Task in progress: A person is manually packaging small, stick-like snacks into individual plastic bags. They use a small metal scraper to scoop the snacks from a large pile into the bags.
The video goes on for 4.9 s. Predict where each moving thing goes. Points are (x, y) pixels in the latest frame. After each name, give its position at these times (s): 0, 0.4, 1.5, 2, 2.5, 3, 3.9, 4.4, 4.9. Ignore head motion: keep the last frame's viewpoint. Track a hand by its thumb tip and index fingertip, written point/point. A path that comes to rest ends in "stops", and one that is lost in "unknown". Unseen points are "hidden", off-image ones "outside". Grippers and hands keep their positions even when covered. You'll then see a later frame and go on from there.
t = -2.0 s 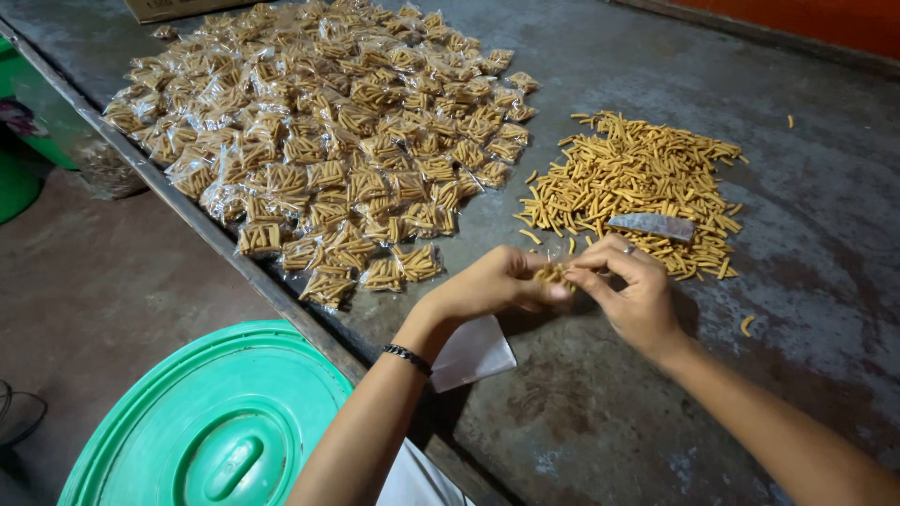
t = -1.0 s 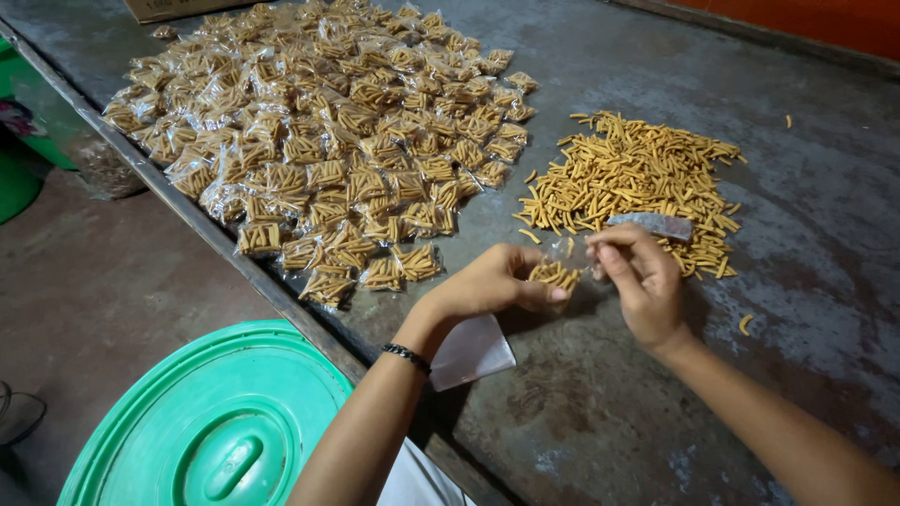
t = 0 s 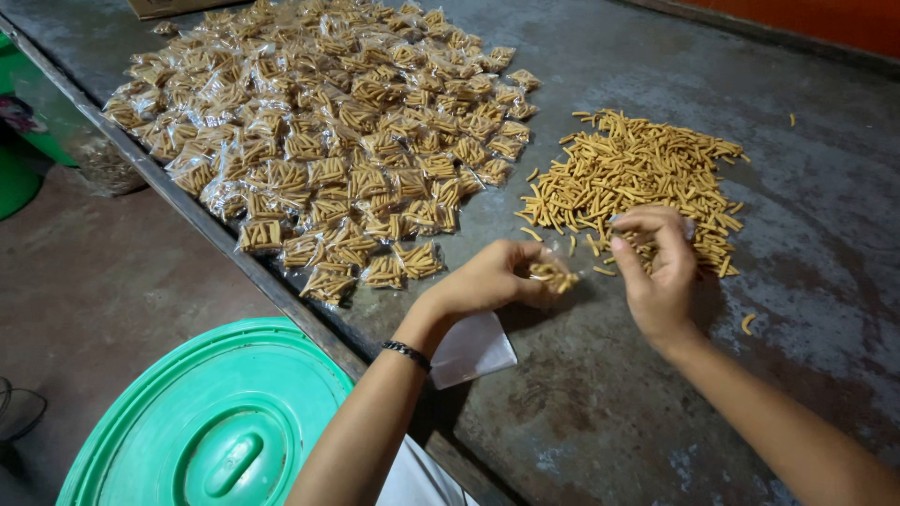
small clear plastic snack bag: (553, 271) (556, 280) (552, 288) (552, 289) (556, 263) (557, 268) (558, 263) (566, 242) (574, 239)
left hand: (562, 299)/(568, 279) (564, 298)/(568, 277) (561, 307)/(577, 249) (558, 309)/(572, 249) (578, 294)/(581, 250) (562, 296)/(559, 267) (561, 251)/(558, 242) (550, 249)/(542, 246) (569, 256)/(559, 210)
right hand: (615, 234)/(619, 227) (571, 265)/(577, 277) (557, 283)/(557, 271) (558, 285)/(565, 273) (569, 262)/(573, 266) (576, 258)/(576, 263) (578, 261)/(572, 258) (583, 249)/(593, 245) (580, 261)/(591, 273)

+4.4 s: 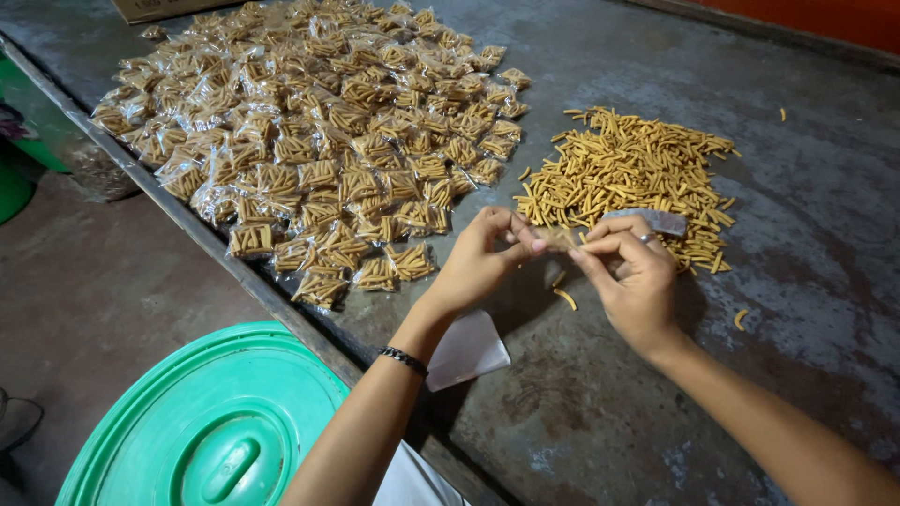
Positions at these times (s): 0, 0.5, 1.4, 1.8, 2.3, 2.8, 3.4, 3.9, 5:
small metal scraper: (648, 221) (648, 221) (648, 221) (648, 221) (648, 221) (648, 221) (667, 301) (621, 217) (622, 200)
small clear plastic snack bag: (557, 240) (565, 237) (554, 249) (439, 141) hidden hidden hidden hidden hidden
small clear plastic snack bag: hidden hidden hidden hidden hidden hidden (449, 318) (514, 233) (527, 264)
left hand: (541, 248)/(533, 245) (560, 255)/(549, 208) (558, 255)/(561, 242) (429, 133)/(432, 132) (371, 96)/(363, 95) (462, 314)/(430, 286) (449, 304)/(445, 303) (521, 221)/(514, 218) (545, 236)/(540, 239)
right hand: (573, 248)/(583, 244) (572, 259)/(583, 271) (583, 247)/(560, 240) (562, 257)/(542, 250) (578, 255)/(559, 260) (587, 229)/(579, 230) (689, 304)/(693, 308) (628, 226)/(629, 223) (637, 214)/(636, 209)

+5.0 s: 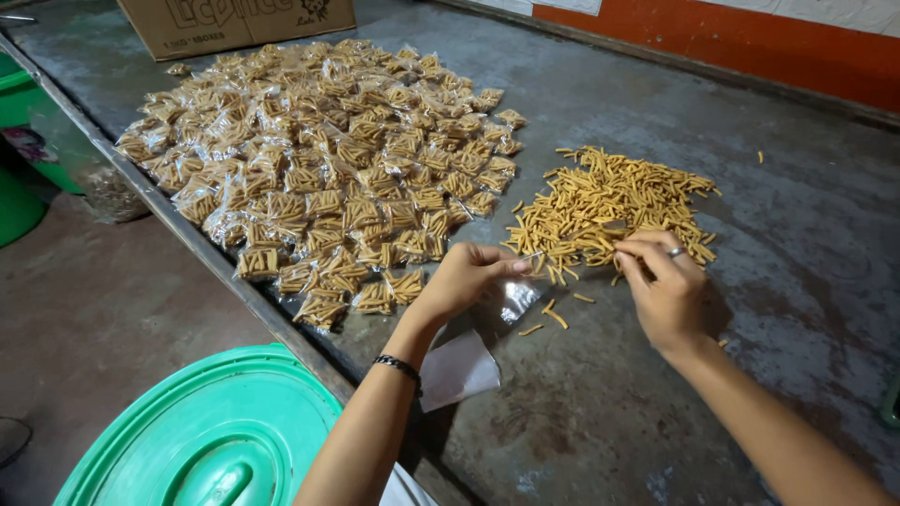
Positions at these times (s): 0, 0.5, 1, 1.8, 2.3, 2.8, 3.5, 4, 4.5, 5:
small metal scraper: (605, 236) (564, 273) (583, 245) (558, 274) (585, 237) hidden hidden hidden hidden hidden
small clear plastic snack bag: (516, 294) (525, 293) (514, 282) (539, 298) (542, 286) (501, 239) (547, 297) (554, 301) stops
left hand: (533, 268)/(529, 271) (539, 279)/(534, 286) (522, 262)/(515, 269) (543, 291)/(549, 280) (546, 299)/(548, 289) (510, 250)/(514, 242) (553, 313)/(552, 303) (561, 328)/(560, 314) (556, 321)/(565, 310) (560, 315)/(563, 295)
right hand: (618, 250)/(617, 245) (580, 283)/(571, 283) (612, 257)/(609, 254) (578, 290)/(563, 290) (618, 244)/(613, 240) (581, 345)/(575, 351) (552, 277)/(547, 278) (559, 269)/(558, 292) (553, 279)/(554, 289) (549, 282)/(547, 277)

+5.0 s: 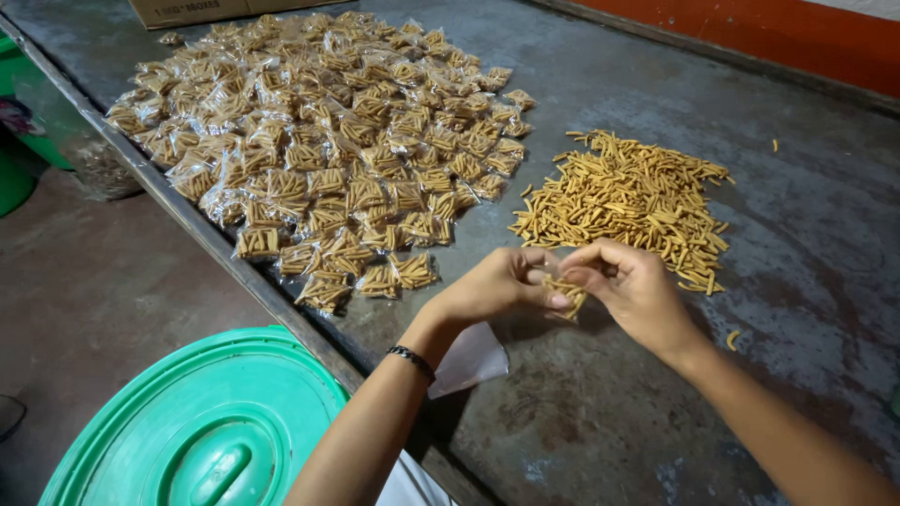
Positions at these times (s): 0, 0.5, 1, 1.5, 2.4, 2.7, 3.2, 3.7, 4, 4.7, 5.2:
small metal scraper: hidden hidden hidden hidden hidden (592, 252) (585, 248) (500, 307) (539, 257) (595, 209) (590, 207)
small clear plastic snack bag: (564, 292) (560, 276) (577, 247) (573, 265) (416, 134) hidden hidden hidden hidden hidden hidden
small clear plastic snack bag: hidden hidden hidden hidden hidden (450, 351) (446, 312) (445, 315) (453, 318) (515, 235) (516, 234)
left hand: (570, 302)/(572, 281) (557, 266)/(556, 256) (559, 255)/(555, 253) (564, 267)/(568, 256) (402, 129)/(418, 156) (451, 343)/(441, 335) (456, 300)/(450, 295) (446, 289)/(446, 292) (453, 300)/(444, 293) (515, 224)/(508, 238) (512, 220)/(507, 240)
right hand: (561, 267)/(558, 262) (580, 263)/(574, 264) (575, 243)/(583, 260) (581, 254)/(587, 268) (553, 277)/(555, 303) (592, 259)/(594, 247) (605, 269)/(607, 267) (515, 310)/(517, 312) (549, 257)/(548, 267) (608, 220)/(608, 216) (603, 221)/(604, 217)

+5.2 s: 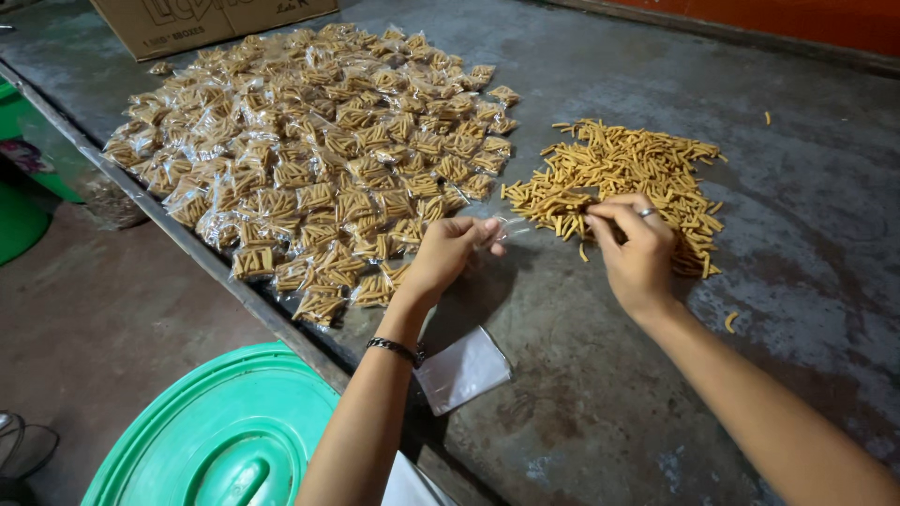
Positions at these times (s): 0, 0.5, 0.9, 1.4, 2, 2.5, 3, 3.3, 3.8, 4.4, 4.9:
small metal scraper: (574, 204) (546, 227) (544, 221) (582, 197) (563, 218) stops
small clear plastic snack bag: (506, 235) (505, 258) (523, 265) (526, 251) (558, 263) (543, 267) (538, 256) (544, 265) (548, 277) (540, 272) (539, 275)
left hand: (501, 221)/(498, 242) (510, 236)/(506, 244) (533, 276)/(536, 251) (531, 271)/(535, 236) (543, 288)/(542, 277) (549, 284)/(547, 270) (550, 274)/(549, 262) (553, 293)/(554, 260) (555, 307)/(560, 294) (551, 301)/(557, 286) (548, 296)/(550, 276)
right hand: (591, 215)/(591, 211) (563, 240)/(561, 237) (563, 241)/(548, 237) (603, 205)/(596, 198) (577, 216)/(570, 214) (589, 215)/(575, 215) (591, 218)/(576, 215) (547, 245)/(546, 250) (543, 245)/(537, 244) (555, 237)/(543, 231) (552, 241)/(545, 240)

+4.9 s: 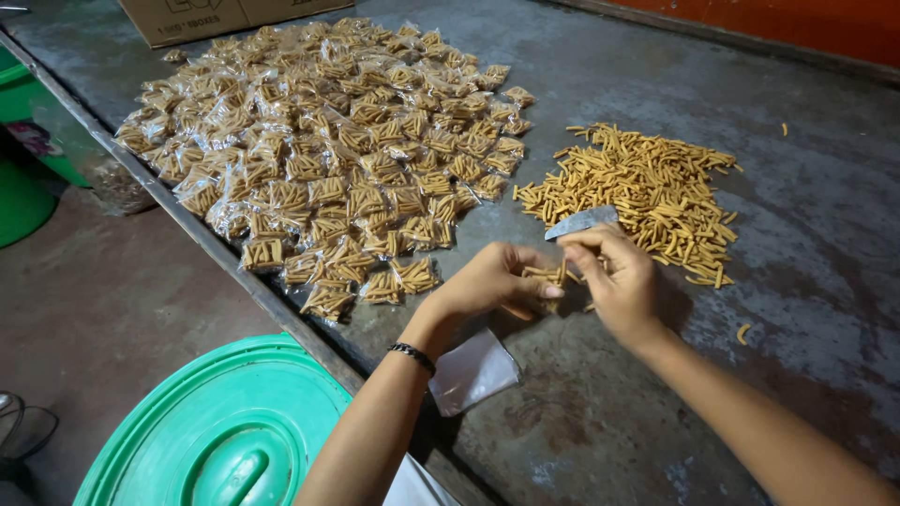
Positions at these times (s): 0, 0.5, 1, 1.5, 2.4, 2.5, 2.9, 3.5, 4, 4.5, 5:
small clear plastic snack bag: (551, 278) (548, 273) (549, 273) (540, 257) (541, 259) (542, 258) (558, 285) (552, 228) (569, 247) (468, 147) hidden
left hand: (560, 299)/(562, 279) (559, 292)/(562, 273) (556, 285)/(558, 269) (551, 277)/(550, 265) (546, 280)/(546, 242) (546, 279)/(548, 244) (554, 269)/(556, 260) (539, 236)/(535, 227) (551, 245)/(561, 238) (455, 156)/(477, 147) (367, 95)/(351, 61)
right hand: (567, 244)/(560, 243) (568, 248)/(570, 220) (566, 248)/(568, 222) (567, 247)/(568, 231) (563, 250)/(566, 249) (605, 222)/(602, 221) (556, 253)/(566, 263) (567, 241)/(570, 237) (584, 231)/(594, 256) (596, 230)/(577, 254) (571, 238)/(558, 261)

